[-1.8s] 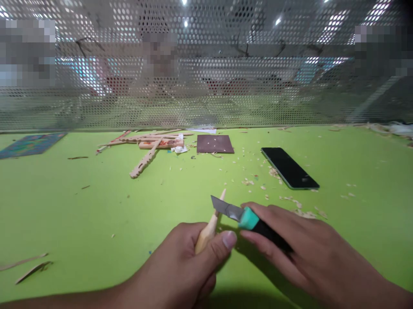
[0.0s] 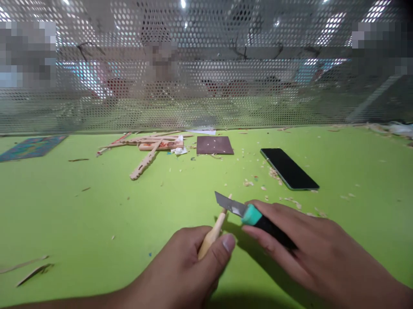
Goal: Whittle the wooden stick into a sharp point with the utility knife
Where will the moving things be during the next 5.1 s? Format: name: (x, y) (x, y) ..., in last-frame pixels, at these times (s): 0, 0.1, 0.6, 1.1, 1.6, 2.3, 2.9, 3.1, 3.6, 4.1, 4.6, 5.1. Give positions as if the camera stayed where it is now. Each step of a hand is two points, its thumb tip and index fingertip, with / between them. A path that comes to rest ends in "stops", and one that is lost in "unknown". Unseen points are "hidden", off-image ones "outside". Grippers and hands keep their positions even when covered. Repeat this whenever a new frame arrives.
black and teal utility knife: (254, 217) (255, 212) (250, 218) (243, 248) (253, 211) (249, 221) (245, 243) (243, 242) (250, 220) (249, 223) (244, 240) (253, 213)
left hand: (245, 237)/(230, 270) (240, 233)/(227, 268) (255, 263)/(227, 267) (258, 263)/(227, 275) (241, 244)/(224, 276) (240, 239)/(225, 275) (247, 247)/(238, 262) (247, 246)/(236, 261) (250, 249)/(234, 263) (246, 245)/(234, 265) (247, 247)/(234, 262) (252, 261)/(229, 261)
right hand: (252, 229)/(242, 214) (254, 222)/(244, 214) (246, 227)/(239, 218) (238, 262)/(232, 249) (253, 232)/(244, 212) (250, 241)/(240, 216) (242, 255)/(235, 245) (242, 256)/(232, 234) (251, 236)/(239, 219) (251, 243)/(240, 218) (244, 255)/(234, 234) (252, 226)/(242, 210)

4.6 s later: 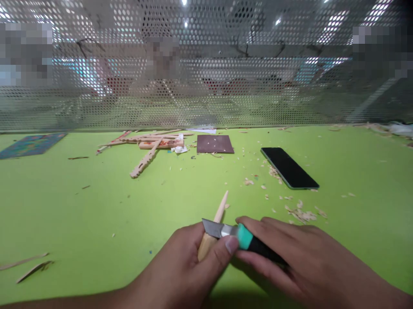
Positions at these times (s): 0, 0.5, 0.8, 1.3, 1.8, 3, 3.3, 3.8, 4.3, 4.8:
black and teal utility knife: (245, 238) (254, 212) (253, 214) (251, 220) (250, 221) (250, 224) (252, 217) (247, 250) (244, 243) (251, 220)
left hand: (248, 245)/(235, 260) (254, 259)/(231, 259) (245, 245)/(233, 262) (239, 236)/(229, 259) (259, 270)/(237, 261) (256, 252)/(248, 255) (249, 250)/(240, 255) (263, 281)/(238, 255) (254, 252)/(240, 260) (257, 263)/(246, 256)
right hand: (246, 253)/(235, 232) (254, 224)/(244, 208) (251, 227)/(242, 212) (249, 233)/(239, 215) (247, 234)/(236, 218) (251, 242)/(240, 217) (251, 230)/(242, 216) (235, 266)/(240, 263) (244, 253)/(233, 231) (247, 234)/(239, 216)

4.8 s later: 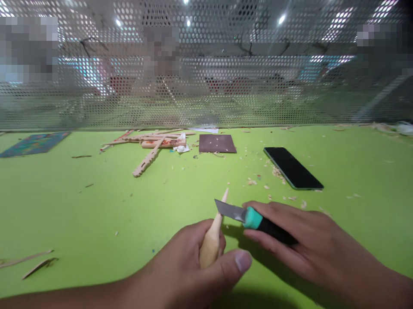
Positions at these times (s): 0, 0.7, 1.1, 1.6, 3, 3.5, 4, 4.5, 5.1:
black and teal utility knife: (254, 220) (247, 247) (256, 221) (248, 241) (253, 218) (245, 246) (245, 241) (250, 224) (245, 244)
left hand: (262, 263)/(249, 256) (263, 265)/(255, 268) (253, 245)/(249, 260) (259, 253)/(244, 267) (247, 244)/(227, 255) (275, 269)/(248, 272) (253, 244)/(222, 270) (241, 233)/(221, 258) (262, 260)/(222, 279)
right hand: (251, 233)/(242, 215) (246, 264)/(234, 243) (254, 236)/(244, 216) (247, 255)/(235, 234) (249, 228)/(231, 221) (238, 266)/(216, 246) (246, 254)/(229, 230) (250, 237)/(233, 217) (246, 258)/(229, 230)

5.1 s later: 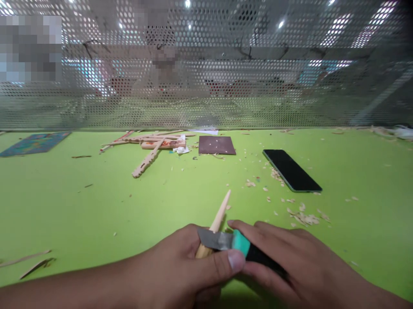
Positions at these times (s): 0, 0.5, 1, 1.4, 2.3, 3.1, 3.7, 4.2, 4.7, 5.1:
pointed wooden stick: (210, 238) (209, 238) (209, 238) (208, 237) (211, 246) stops
black and teal utility knife: (243, 245) (251, 220) (243, 242) (257, 217) (250, 219) (249, 234) (251, 252) (257, 221) (255, 223) (251, 232)
left hand: (259, 262)/(219, 280) (246, 250)/(219, 272) (255, 258)/(220, 279) (245, 242)/(216, 266) (263, 279)/(240, 272) (258, 265)/(235, 294) (265, 279)/(226, 298) (254, 257)/outside (257, 263)/(225, 303) (258, 263)/(225, 303)
right hand: (243, 260)/(228, 232) (250, 231)/(238, 211) (245, 255)/(229, 228) (256, 230)/(246, 206) (249, 230)/(237, 213) (251, 249)/(237, 222) (245, 274)/(235, 252) (258, 236)/(244, 209) (251, 235)/(239, 218) (254, 243)/(240, 217)

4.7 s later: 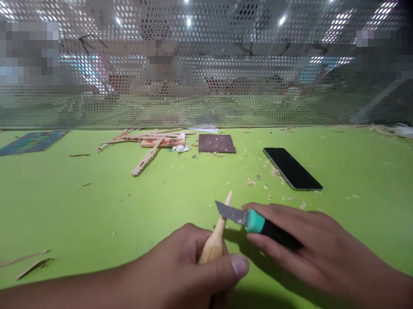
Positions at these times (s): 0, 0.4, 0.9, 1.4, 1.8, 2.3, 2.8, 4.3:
pointed wooden stick: (214, 245) (213, 244) (214, 244) (213, 239) (219, 243) (213, 242) (213, 251) (214, 260)
black and teal utility knife: (257, 222) (253, 232) (263, 210) (262, 208) (259, 209) (256, 217) (248, 219) (254, 222)
left hand: (260, 264)/(226, 304) (260, 264)/(226, 304) (256, 256)/(226, 304) (241, 240)/(221, 272) (273, 293)/(232, 253) (253, 268)/(230, 231) (260, 277)/(236, 259) (261, 289)/(231, 260)
right hand: (253, 235)/(240, 218) (255, 243)/(242, 216) (258, 220)/(250, 203) (256, 217)/(247, 204) (253, 218)/(242, 206) (250, 229)/(238, 211) (245, 231)/(233, 216) (244, 232)/(242, 232)

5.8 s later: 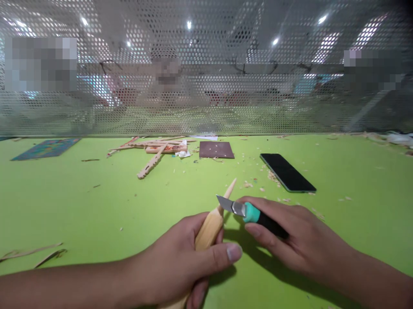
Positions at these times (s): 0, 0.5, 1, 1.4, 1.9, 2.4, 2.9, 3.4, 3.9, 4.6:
black and teal utility knife: (253, 215) (244, 240) (245, 226) (246, 229) (241, 236) (252, 218) (246, 235) (251, 219) (246, 237) (255, 216)
left hand: (250, 255)/(226, 247) (256, 262)/(235, 255) (238, 232)/(226, 249) (248, 249)/(231, 252) (248, 241)/(226, 248) (239, 235)/(226, 249) (249, 245)/(231, 255) (238, 223)/(229, 247) (253, 245)/(232, 243) (243, 228)/(229, 244)
right hand: (247, 225)/(235, 213) (242, 255)/(231, 229) (245, 239)/(235, 209) (247, 238)/(231, 216) (245, 247)/(230, 217) (247, 228)/(236, 206) (244, 245)/(228, 224) (252, 233)/(237, 207) (242, 245)/(227, 225) (254, 228)/(239, 204)

